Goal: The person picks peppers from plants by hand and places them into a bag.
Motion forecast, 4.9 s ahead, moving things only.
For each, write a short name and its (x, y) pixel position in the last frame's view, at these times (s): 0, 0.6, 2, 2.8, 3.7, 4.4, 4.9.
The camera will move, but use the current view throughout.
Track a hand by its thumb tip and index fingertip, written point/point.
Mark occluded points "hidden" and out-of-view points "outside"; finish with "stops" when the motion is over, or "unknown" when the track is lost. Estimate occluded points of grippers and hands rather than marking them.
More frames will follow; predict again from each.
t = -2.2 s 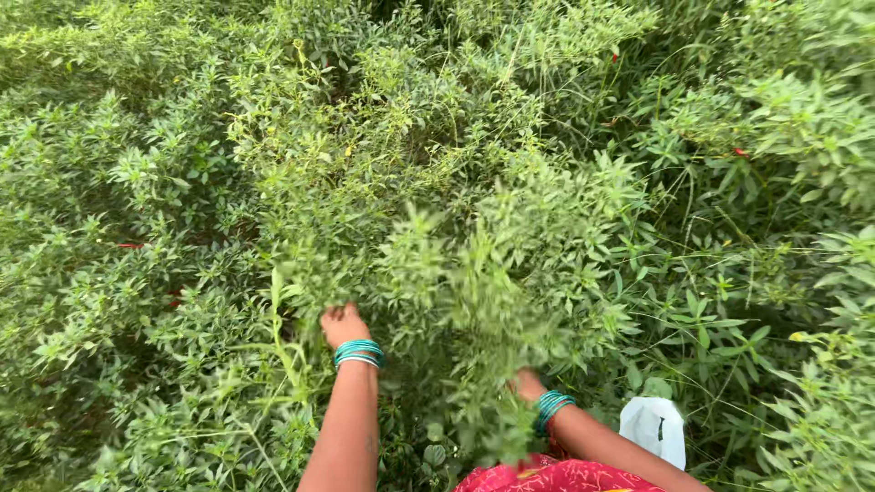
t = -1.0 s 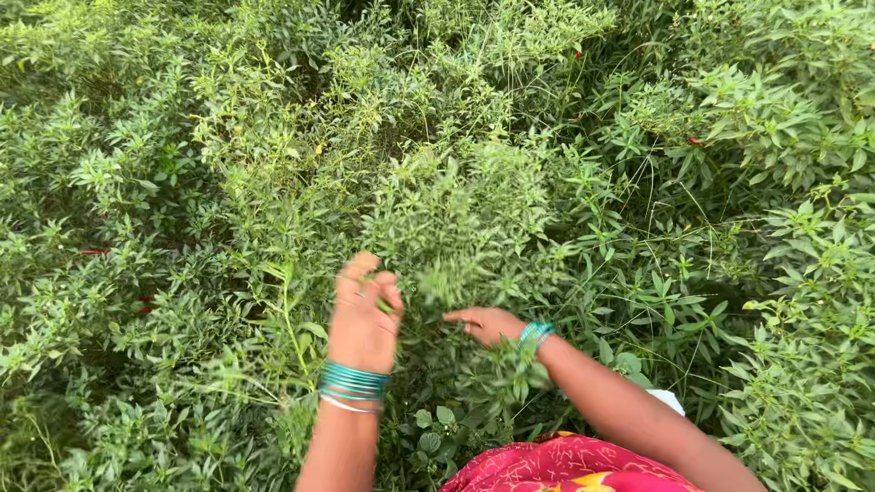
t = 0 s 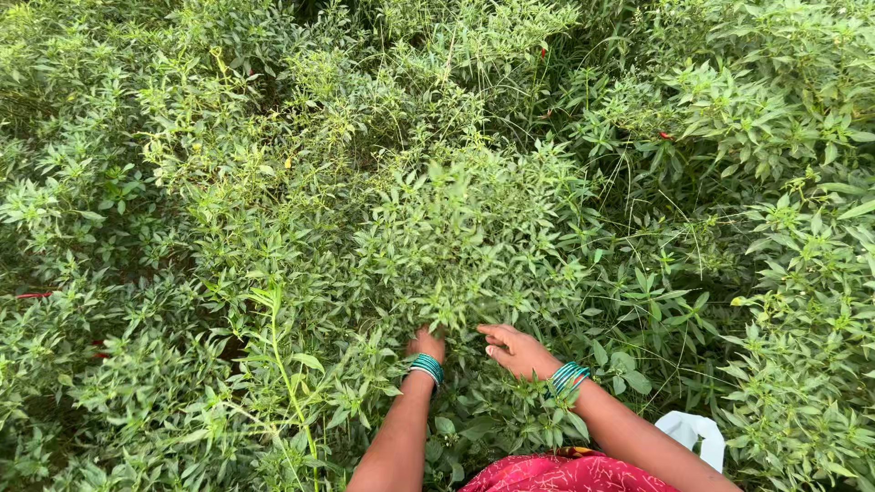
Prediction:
handful of green peppers: hidden (488, 328) (645, 373) (479, 362) (474, 405) (473, 343) (484, 373)
leafy pepper plant branches: (458, 246) (458, 246) (468, 228) (376, 322) (379, 350) (383, 342) (387, 360)
left hand: (444, 323)/(424, 323) (480, 303)/(492, 303) (476, 265)/(464, 250) (396, 389)/(392, 368) (410, 414)/(405, 395) (413, 427)/(405, 406) (430, 432)/(409, 392)
right hand: (489, 352)/(478, 328) (542, 316)/(519, 311) (667, 347)/(647, 359) (467, 364)/(463, 352) (460, 392)/(465, 394) (460, 348)/(456, 335) (453, 403)/(472, 399)

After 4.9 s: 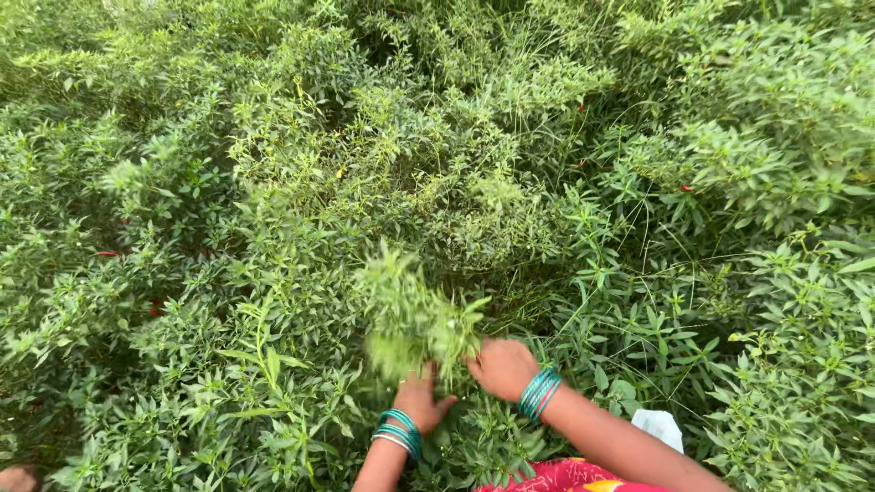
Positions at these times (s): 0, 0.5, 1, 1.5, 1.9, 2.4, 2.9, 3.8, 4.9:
white plastic bag: (658, 429) (658, 429) (658, 429) (658, 429) (658, 429) (658, 429) (658, 429) (629, 484) (556, 424)
handful of green peppers: (494, 330) (502, 356) (511, 382) (575, 370) (562, 391) (548, 415) (686, 445) hidden hidden
leafy pepper plant branches: (414, 321) (438, 317) (433, 313) (432, 315) (432, 328) (429, 345) (389, 312) (374, 324) (342, 372)
left hand: (445, 399)/(430, 363) (492, 365)/(490, 346) (480, 349)/(481, 344) (487, 344)/(480, 333) (492, 373)/(487, 350) (495, 385)/(491, 375) (446, 342)/(440, 331) (396, 337)/(403, 355) (332, 387)/(343, 422)
right hand: (467, 359)/(483, 360) (488, 390)/(501, 387) (506, 385)/(518, 387) (558, 333)/(556, 346) (509, 376)/(518, 368) (539, 407)/(536, 404) (693, 408)/(678, 422) outside/(604, 471) (583, 369)/(579, 358)

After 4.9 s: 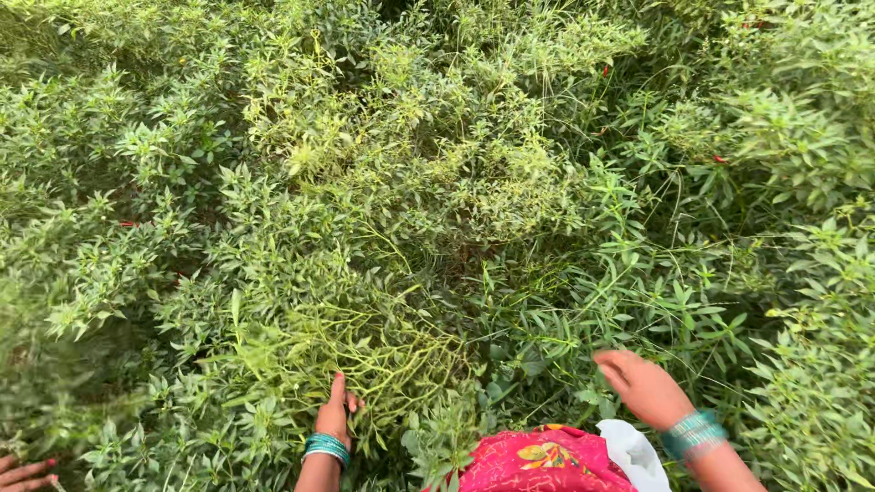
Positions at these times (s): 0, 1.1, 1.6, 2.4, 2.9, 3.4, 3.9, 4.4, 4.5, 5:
leafy pepper plant branches: (349, 358) (323, 347) (341, 345) (292, 364) (331, 351) (357, 334) (366, 330) (365, 334) (362, 334) (357, 338)
left hand: (339, 373)/(350, 409) (341, 367)/(346, 405) (336, 363)/(340, 396) (405, 303)/(391, 296) (413, 345)/(402, 344) (423, 338)/(413, 344) (429, 341)/(422, 341) (428, 342)/(423, 344) (426, 344)/(420, 346) (416, 350)/(410, 352)
right hand: (605, 372)/(600, 359) (415, 308)/(421, 313) (465, 316)/(457, 318) (416, 387)/(409, 381) (434, 358)/(430, 360) (457, 307)/(455, 313) (454, 311)/(440, 296) (459, 315)/(458, 316) (464, 319)/(464, 323) (482, 247)/(478, 257)

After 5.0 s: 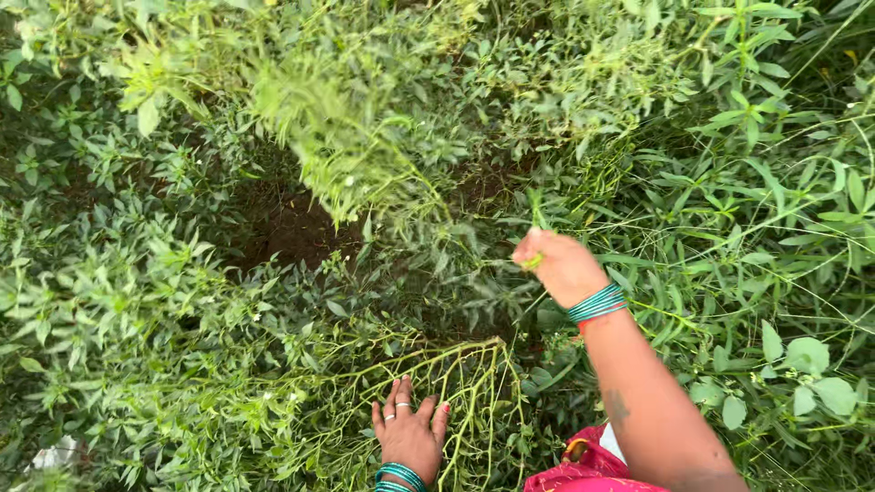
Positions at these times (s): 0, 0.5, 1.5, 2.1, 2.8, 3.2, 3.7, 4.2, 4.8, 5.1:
handful of green peppers: (533, 260) hidden hidden (537, 258) hidden hidden hidden hidden hidden (488, 339)
leafy pepper plant branches: (355, 399) (359, 392) (348, 392) (355, 400) (325, 413) (331, 399) (339, 389) (329, 389) (317, 421) (321, 427)
left hand: (444, 407)/(435, 395) (448, 400)/(439, 389) (440, 415)/(432, 402) (448, 410)/(439, 400) (455, 405)/(449, 383) (460, 389)/(430, 356) (453, 393)/(431, 376) (458, 394)/(435, 376) (457, 391)/(437, 369) (454, 381)/(436, 362)
right hand: (532, 238)/(527, 257) (487, 311)/(482, 312) (495, 292)/(483, 283) (530, 238)/(515, 238) (438, 360)/(440, 351) (446, 364)/(443, 353) (498, 294)/(491, 296) (487, 310)/(484, 308) (520, 317)/(517, 307) (482, 330)/(476, 337)

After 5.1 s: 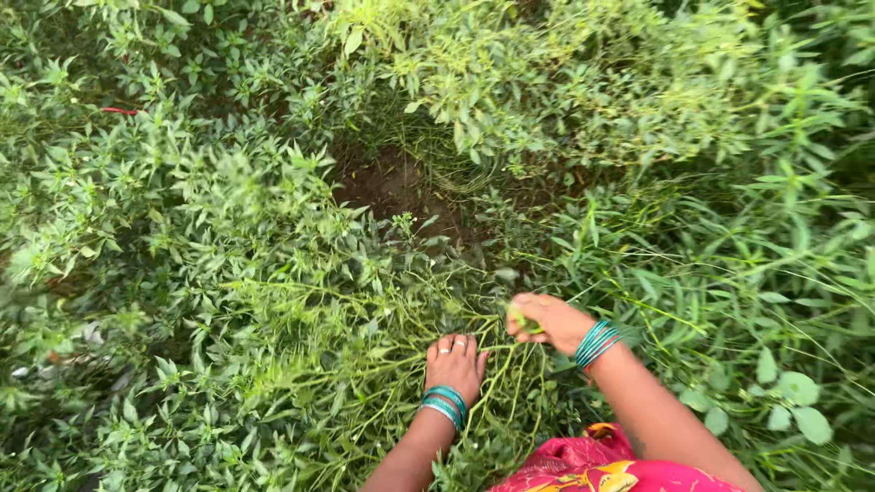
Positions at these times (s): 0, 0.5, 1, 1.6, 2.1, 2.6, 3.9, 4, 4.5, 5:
white plastic bag: (665, 457) (665, 457) (665, 457) (665, 457) (665, 457) outside outside outside outside outside
handful of green peppers: (526, 323) (413, 403) (605, 487) outside outside outside outside hidden hidden hidden
leafy pepper plant branches: (376, 353) (361, 411) (360, 489) outside (479, 438) outside outside outside outside (629, 352)
left hand: (485, 356)/(469, 336) (508, 365)/(494, 352) (495, 374)/(480, 360) (493, 371)/(471, 359) (509, 343)/(487, 327) outside outside outside outside (525, 381)/(525, 342)
right hand: (523, 312)/(515, 319) (386, 418)/(398, 400) (483, 465)/(482, 459) outside outside outside outside outside outside outside

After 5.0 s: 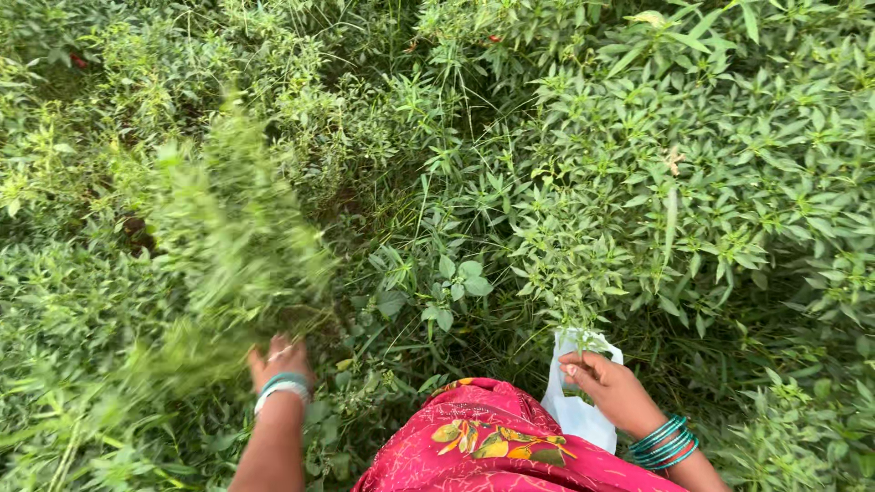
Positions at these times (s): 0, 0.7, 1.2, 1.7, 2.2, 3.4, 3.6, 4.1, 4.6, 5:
left hand: (309, 367)/(302, 341) (321, 386)/(318, 366) (320, 397)/(312, 377) (353, 410)/(346, 385) (363, 415)/(359, 386) (521, 393)/(530, 359) (484, 396)/(489, 363) (330, 407)/(320, 371) (325, 415)/(309, 388) (367, 422)/(366, 398)
right hand: (575, 374)/(565, 363) (558, 279)/(559, 242) (725, 218)/(748, 180) (650, 300)/(646, 274) (694, 453)/(705, 442) (820, 433)/(827, 419) (657, 382)/(648, 366) (576, 256)/(585, 205) (643, 253)/(661, 208) (543, 309)/(548, 276)

